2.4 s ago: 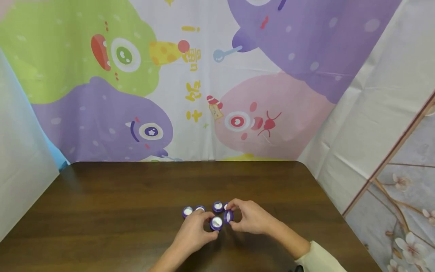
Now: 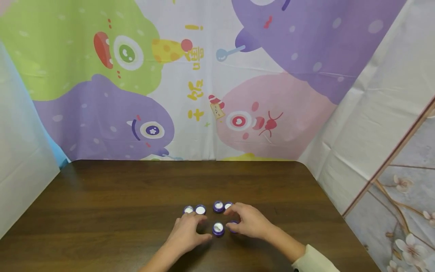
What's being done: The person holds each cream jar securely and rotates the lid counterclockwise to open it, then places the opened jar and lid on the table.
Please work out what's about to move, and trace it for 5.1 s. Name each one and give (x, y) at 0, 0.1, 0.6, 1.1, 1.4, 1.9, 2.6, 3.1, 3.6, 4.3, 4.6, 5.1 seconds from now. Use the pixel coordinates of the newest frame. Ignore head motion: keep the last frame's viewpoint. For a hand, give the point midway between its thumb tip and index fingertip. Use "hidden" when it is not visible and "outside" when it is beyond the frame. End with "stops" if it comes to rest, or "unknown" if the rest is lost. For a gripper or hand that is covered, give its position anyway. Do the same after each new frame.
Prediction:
purple cream jar: hidden hidden (192, 242) (192, 245) (192, 244) (192, 244) (195, 238) (197, 234) (198, 232) stops
purple jar lid with white liner: hidden hidden (192, 239) (191, 241) (191, 241) (192, 240) (195, 234) (198, 230) (200, 228) stops
left hand: (208, 225) (205, 225) (196, 231) (194, 239) (193, 241) (191, 241) (195, 235) (198, 231) (199, 230) (198, 227) stops
right hand: (224, 216) (222, 217) (208, 226) (200, 229) (198, 232) (194, 234) (193, 231) (195, 228) (197, 228) (197, 222) stops

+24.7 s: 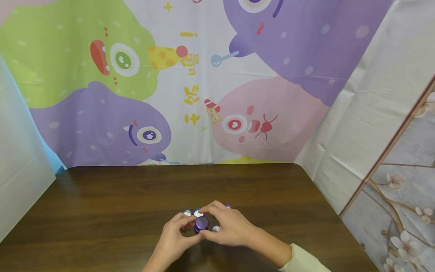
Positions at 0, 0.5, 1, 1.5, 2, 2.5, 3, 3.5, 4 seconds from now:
purple cream jar: (201, 227) (201, 228) (201, 228) (201, 228) (201, 228) (202, 230) (200, 230) (195, 229) (185, 234)
purple jar lid with white liner: (202, 223) (202, 223) (202, 224) (201, 223) (202, 223) (204, 226) (205, 227) (205, 226) (201, 233)
left hand: (201, 224) (201, 225) (201, 225) (200, 224) (201, 226) (201, 228) (201, 227) (195, 227) (186, 232)
right hand: (199, 218) (198, 220) (198, 221) (199, 220) (199, 220) (199, 224) (203, 225) (204, 224) (199, 229)

